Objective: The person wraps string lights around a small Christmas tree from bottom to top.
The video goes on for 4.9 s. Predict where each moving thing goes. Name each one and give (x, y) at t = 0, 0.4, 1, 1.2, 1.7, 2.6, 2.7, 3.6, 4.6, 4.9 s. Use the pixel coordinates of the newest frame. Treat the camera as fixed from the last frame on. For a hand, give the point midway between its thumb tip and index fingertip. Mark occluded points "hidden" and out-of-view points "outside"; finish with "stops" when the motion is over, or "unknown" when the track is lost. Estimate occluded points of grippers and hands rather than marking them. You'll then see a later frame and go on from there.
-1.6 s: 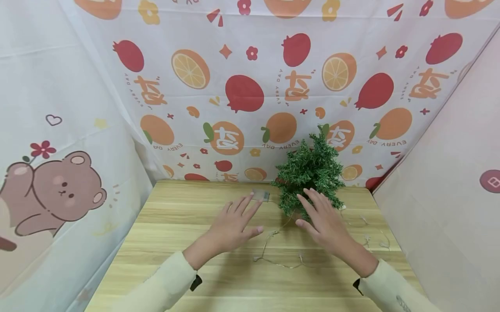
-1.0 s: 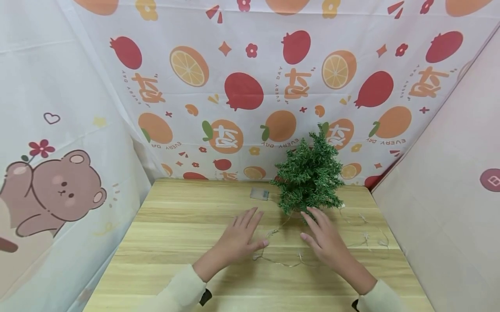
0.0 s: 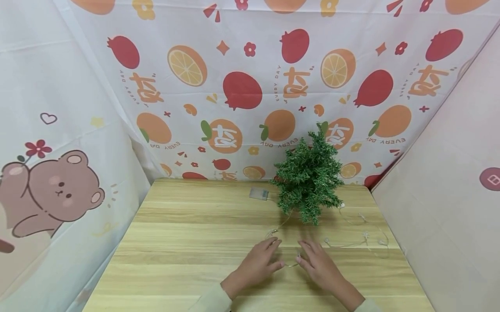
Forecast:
string lights with white ornaments: (294, 265) (294, 265) (300, 261) (301, 262) (304, 259) (304, 262) (304, 261) (305, 244) (314, 233) (314, 229)
left hand: (270, 253) (272, 258) (270, 266) (270, 268) (267, 268) (258, 268) (258, 266) (251, 255) (251, 244) (250, 237)
right hand: (285, 251) (286, 257) (290, 270) (291, 272) (295, 265) (302, 261) (303, 260) (317, 244) (333, 230) (335, 227)

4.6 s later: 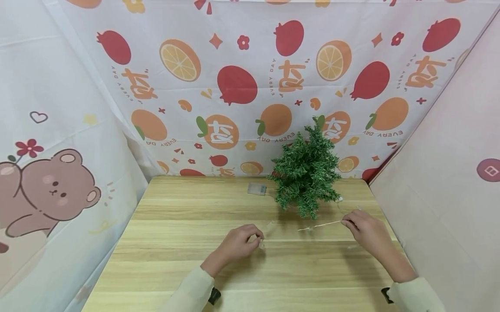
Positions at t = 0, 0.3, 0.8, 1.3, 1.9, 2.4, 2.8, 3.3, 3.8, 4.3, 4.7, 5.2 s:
string lights with white ornaments: (309, 228) (310, 224) (312, 213) (316, 206) (320, 199) (327, 195) (327, 194) (328, 194) (338, 195) (341, 196) stops
left hand: (249, 240) (248, 233) (245, 211) (246, 196) (251, 182) (258, 178) (257, 172) (259, 174) (270, 180) (277, 183) (281, 185) (283, 187)
right hand: (331, 225) (332, 221) (337, 217) (344, 216) (352, 215) (364, 213) (360, 213) (365, 212) (383, 212) (393, 209) (393, 207) (383, 207)

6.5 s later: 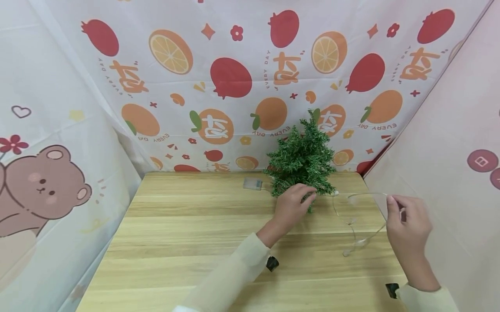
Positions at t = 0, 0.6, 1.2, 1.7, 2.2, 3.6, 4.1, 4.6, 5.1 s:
string lights with white ornaments: (350, 198) (357, 194) (356, 195) (358, 193) (358, 193) (369, 190) (375, 183) (380, 183) (380, 189)
left hand: (305, 194) (343, 195) (345, 195) (344, 192) (341, 190) (354, 170) (357, 163) (361, 162) (359, 168)
right hand: (380, 199) (354, 198) (349, 199) (355, 200) (361, 202) (374, 224) (384, 234) (394, 242) (405, 232)

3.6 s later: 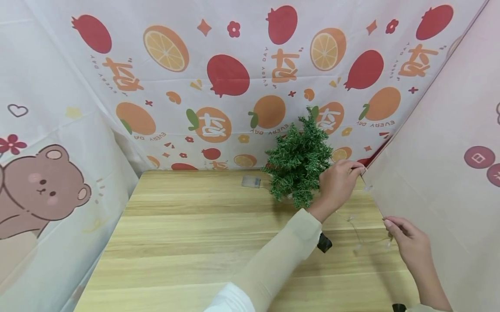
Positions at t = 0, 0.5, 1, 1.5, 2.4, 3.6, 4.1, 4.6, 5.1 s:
string lights with white ornaments: (368, 188) (373, 182) (378, 181) (379, 187) (388, 187) (392, 182) (387, 190) (379, 178) (371, 174)
left hand: (353, 168) (356, 161) (360, 160) (358, 166) (347, 174) (380, 166) (377, 170) (370, 154) (364, 139)
right hand: (373, 222) (382, 231) (393, 239) (403, 229) (394, 195) (385, 173) (375, 169) (364, 177) (353, 189)

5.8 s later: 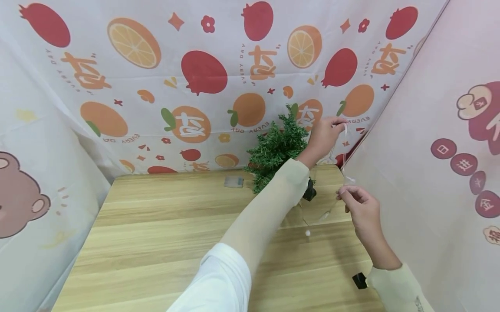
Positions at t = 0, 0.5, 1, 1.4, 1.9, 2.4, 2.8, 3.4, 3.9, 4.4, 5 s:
string lights with white ornaments: (345, 165) (339, 164) (334, 155) (328, 155) (319, 155) (303, 156) (290, 151) (259, 163) (251, 176) (242, 184) (243, 191)
left hand: (337, 123) (333, 110) (325, 95) (317, 86) (300, 80) (286, 86) (278, 84) (264, 99) (253, 111) (245, 119) (241, 134)
right hand: (327, 192) (323, 197) (319, 203) (315, 208) (312, 212) (294, 210) (278, 195) (238, 205) (231, 219) (222, 225) (226, 232)

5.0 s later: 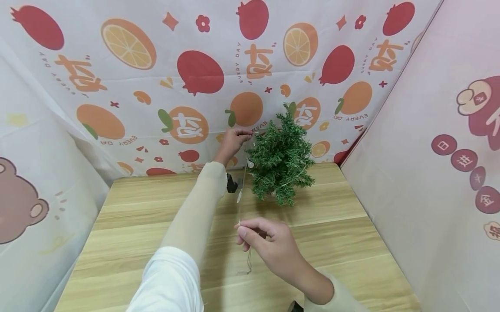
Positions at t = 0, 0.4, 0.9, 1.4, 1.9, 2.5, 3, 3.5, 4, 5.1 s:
string lights with white ornaments: (241, 191) (249, 195) (271, 197) (273, 199) (281, 205) (277, 196) (280, 193) (285, 192) (323, 197) (358, 159)
left hand: (238, 134) (239, 141) (236, 143) (228, 153) (256, 193) (281, 221) (281, 218) (281, 213) (299, 193) (338, 144)
right hand: (223, 232) (237, 227) (272, 214) (284, 217) (291, 220) (294, 230) (309, 227) (322, 221) (347, 217) (368, 210)

